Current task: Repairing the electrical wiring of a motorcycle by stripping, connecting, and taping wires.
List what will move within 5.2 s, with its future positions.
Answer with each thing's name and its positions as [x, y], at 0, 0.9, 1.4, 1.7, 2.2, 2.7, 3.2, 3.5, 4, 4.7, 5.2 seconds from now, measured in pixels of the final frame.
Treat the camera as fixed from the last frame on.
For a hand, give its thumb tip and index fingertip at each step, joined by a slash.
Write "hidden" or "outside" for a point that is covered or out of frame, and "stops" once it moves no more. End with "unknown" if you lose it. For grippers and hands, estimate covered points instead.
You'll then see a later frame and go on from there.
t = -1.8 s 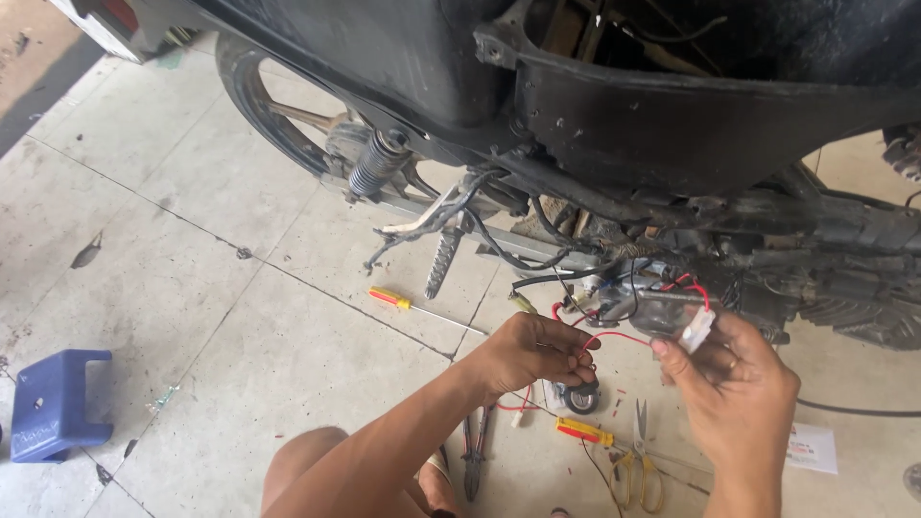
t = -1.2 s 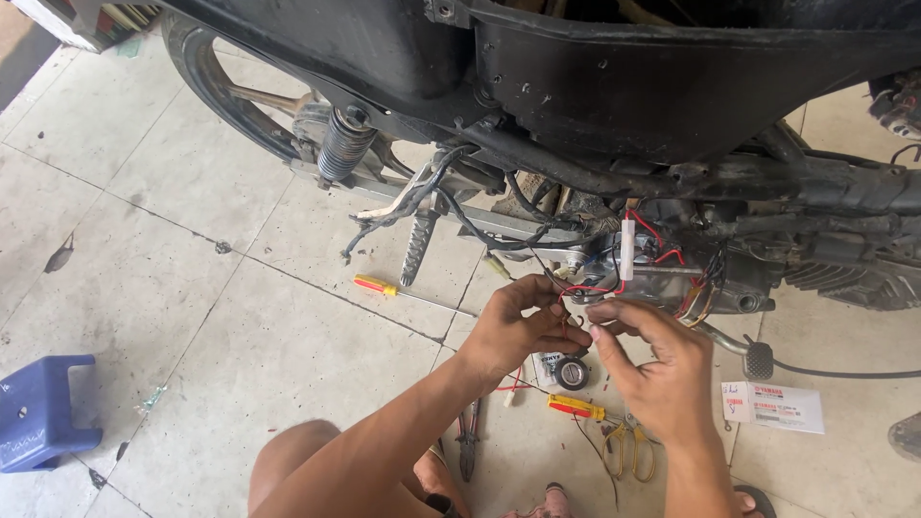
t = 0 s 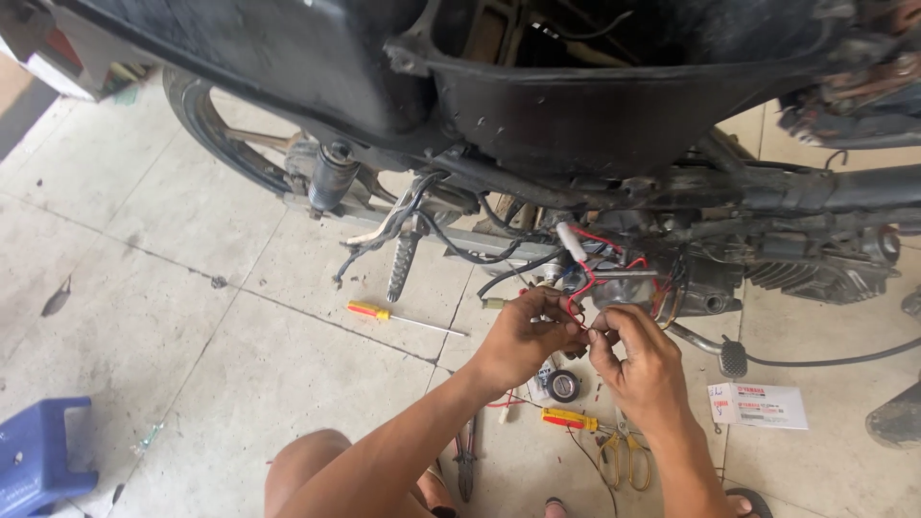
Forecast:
red wire with white fuse holder: [571, 242] [730, 291] [746, 240] [650, 274] [648, 286] [719, 268] [685, 278] [690, 278] [677, 284] [659, 289] [660, 281]
black relay with wire bundle: [554, 319] [573, 341] [566, 337] [574, 345] [582, 349] [570, 345] [573, 340] [584, 337] [596, 345] stops
left hand: [570, 332]/[574, 313] [602, 347]/[612, 336] [591, 342]/[600, 340] [607, 362]/[620, 333] [620, 356]/[623, 357] [609, 347]/[610, 353] [619, 346]/[619, 335] [625, 356]/[613, 314] [628, 359]/[632, 321] stops
right hand: [598, 337]/[601, 318] [631, 343]/[633, 327] [704, 301]/[696, 289] [650, 334]/[635, 322] [648, 339]/[628, 337] [684, 321]/[672, 317] [666, 333]/[655, 332] [669, 336]/[660, 334] [670, 345]/[656, 333] [666, 345]/[655, 326] [664, 367]/[652, 368]

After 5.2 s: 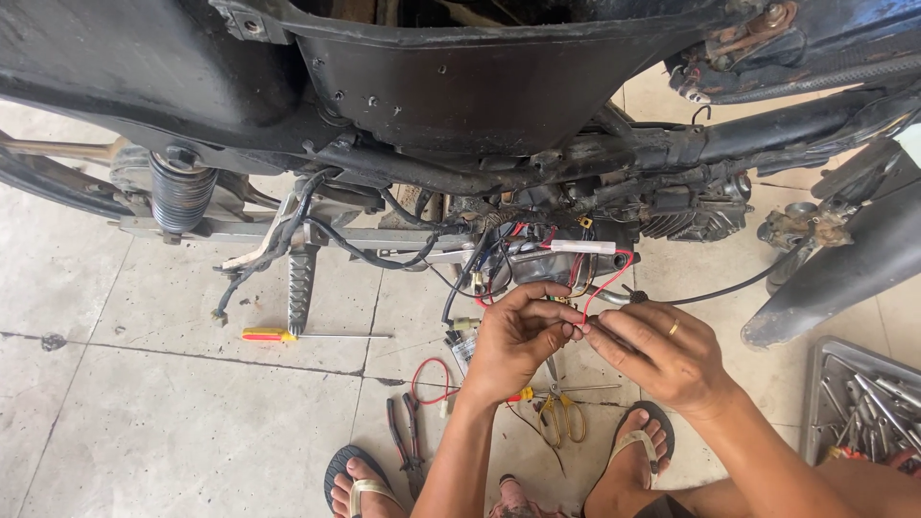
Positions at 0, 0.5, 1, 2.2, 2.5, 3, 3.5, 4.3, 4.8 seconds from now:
red wire with white fuse holder: [583, 246] [586, 240] [591, 246] [620, 235] [621, 236] [615, 282] [612, 270] [614, 281] [609, 282]
left hand: [570, 332]/[567, 291] [578, 332]/[575, 293] [571, 330]/[572, 293] [571, 324]/[568, 280] [574, 323]/[571, 280] [576, 319]/[587, 309] [576, 329]/[574, 294] [583, 324]/[577, 286] [585, 326]/[582, 282]
right hand: [602, 331]/[591, 334] [605, 327]/[605, 326] [600, 327]/[592, 331] [612, 318]/[609, 296] [613, 322]/[600, 316] [605, 330]/[592, 325] [595, 333]/[600, 331] [615, 330]/[603, 322] [612, 328]/[597, 335]

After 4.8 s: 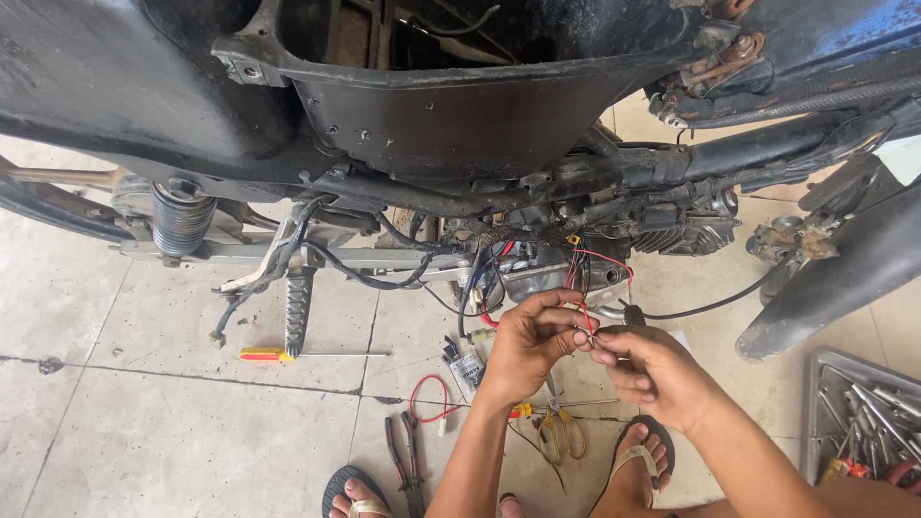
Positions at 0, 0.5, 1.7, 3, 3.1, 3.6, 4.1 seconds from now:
red wire with white fuse holder: [606, 295] [606, 296] [603, 297] [604, 295] [596, 296] [576, 309] [572, 332]
black relay with wire bundle: [547, 331] [547, 331] [547, 332] [556, 355] [549, 357] [517, 366] [515, 380]
left hand: [583, 339]/[579, 295] [583, 341]/[578, 293] [581, 342]/[573, 283] [581, 366]/[587, 318] [578, 368]/[574, 312] [554, 385]/[531, 335] [539, 396]/[541, 383]
right hand: [610, 340]/[596, 348] [607, 344]/[608, 334] [623, 328]/[611, 363] [593, 314]/[586, 310] [579, 327]/[569, 307] [571, 329]/[573, 308] [568, 361]/[583, 348]

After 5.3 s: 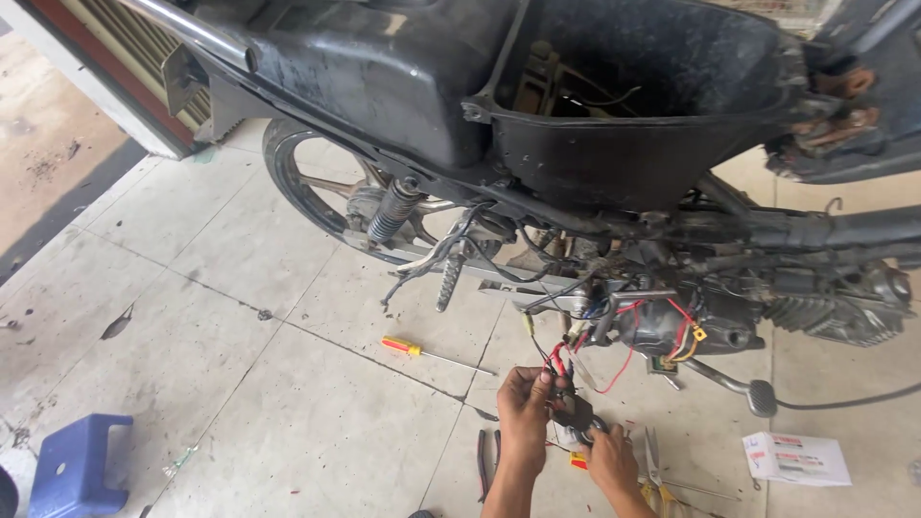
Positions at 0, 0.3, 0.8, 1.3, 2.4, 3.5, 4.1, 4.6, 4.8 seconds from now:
red wire with white fuse holder: [586, 368] [577, 349] [603, 335] [597, 339] [606, 331] stops
black electrical tape roll: [596, 429] [599, 420] [635, 413] [631, 412] [659, 409] [655, 416] [647, 404] [644, 412] [654, 418]
black relay with wire bundle: [571, 410] [569, 398] [578, 388] [564, 384] stops
left hand: [545, 375]/[549, 376] [512, 369]/[520, 367] [579, 389]/[581, 392] [577, 394]/[574, 370] [637, 432]/[642, 425] [622, 434]/[644, 431] [648, 433]/[639, 413] [656, 439]/[638, 368] [652, 443]/[658, 383]
right hand: [585, 448]/[591, 437] [593, 428]/[594, 429] [631, 429]/[632, 410] [614, 438]/[653, 382] [672, 431]/[674, 389] [679, 426]/[685, 378] [667, 412]/[671, 372] [669, 408]/[672, 400] [678, 407]/[683, 399]

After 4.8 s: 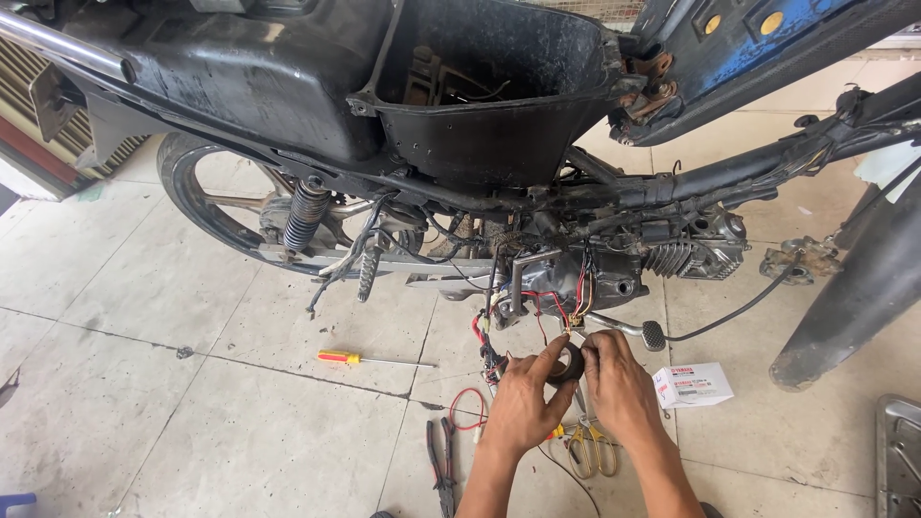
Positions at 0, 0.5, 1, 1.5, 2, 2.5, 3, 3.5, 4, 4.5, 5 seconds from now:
red wire with white fuse holder: [534, 305] [534, 305] [534, 305] [534, 305] [534, 305] [534, 305] [525, 308] [530, 326] [527, 329] [499, 316] [510, 303]
black electrical tape roll: [564, 364] [566, 380] [554, 402] [526, 417] [499, 431] [474, 444] [485, 463] stops
black relay with wire bundle: [494, 363] [494, 363] [494, 363] [494, 363] [494, 363] [494, 363] [489, 370] [504, 382] [507, 381] [476, 369] [517, 384]
short strip of black tape: hidden hidden hidden [561, 392] [553, 389] [545, 387] [529, 389] [533, 365] [526, 355] [483, 350] [505, 329]
left hand: [567, 387]/[565, 334] [563, 403]/[572, 367] [559, 398]/[544, 359] [549, 399]/[540, 386] [610, 445]/[610, 420] [470, 398]/[467, 390] [493, 387]/[494, 378] [519, 388]/[521, 381] [518, 392]/[520, 383] [461, 379]/[461, 370] [488, 370]/[499, 364]
right hand: [587, 355]/[591, 348] [583, 362]/[590, 358] [558, 384]/[554, 381] [553, 400]/[551, 390] [580, 421]/[579, 416] [540, 398]/[539, 380] [527, 391]/[527, 383] [546, 371]/[537, 355] [536, 360]/[531, 351] [490, 357]/[484, 348] [516, 338]/[511, 319]

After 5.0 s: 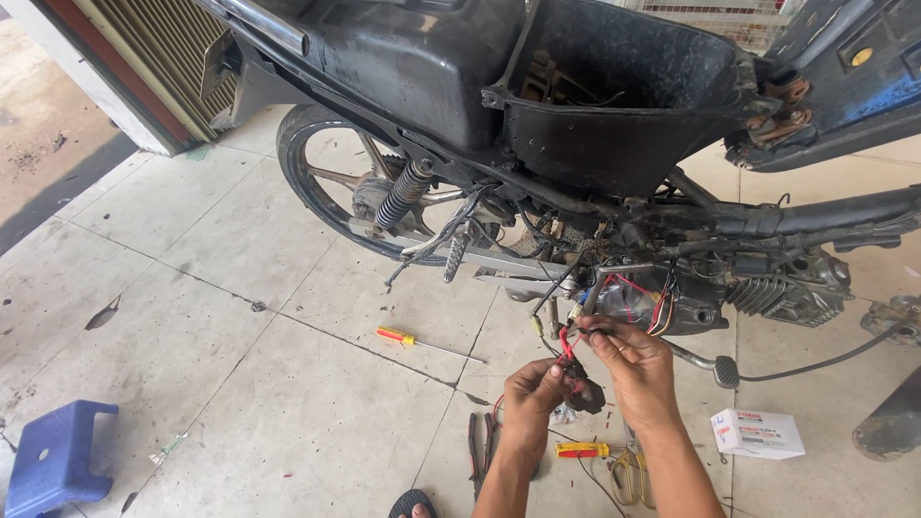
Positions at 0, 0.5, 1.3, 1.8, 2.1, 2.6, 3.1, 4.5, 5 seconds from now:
red wire with white fuse holder: [578, 312] [587, 323] [605, 344] [594, 343] [591, 342] [580, 339] [577, 338] [589, 343] [595, 341]
black relay with wire bundle: [580, 391] [582, 396] [594, 372] [606, 382] [606, 384] [602, 384] [602, 384] [605, 396] [609, 401]
short strip of black tape: [586, 332] [591, 340] [597, 390] [606, 366] [604, 361] [599, 360] [597, 360] [597, 373] [589, 374]
left hand: [558, 370]/[567, 367] [550, 366]/[558, 358] [586, 370]/[581, 357] [592, 376]/[591, 359] [596, 379]/[595, 360] [588, 373]/[589, 362] [588, 376]/[595, 361] [606, 385]/[599, 340] [600, 387]/[599, 376]
right hand: [596, 343]/[593, 324] [592, 357]/[594, 338] [605, 405]/[602, 388] [611, 381]/[608, 367] [602, 377]/[605, 357] [599, 375]/[602, 355] [596, 373]/[622, 331] [605, 384]/[610, 339] [609, 378]/[606, 335]

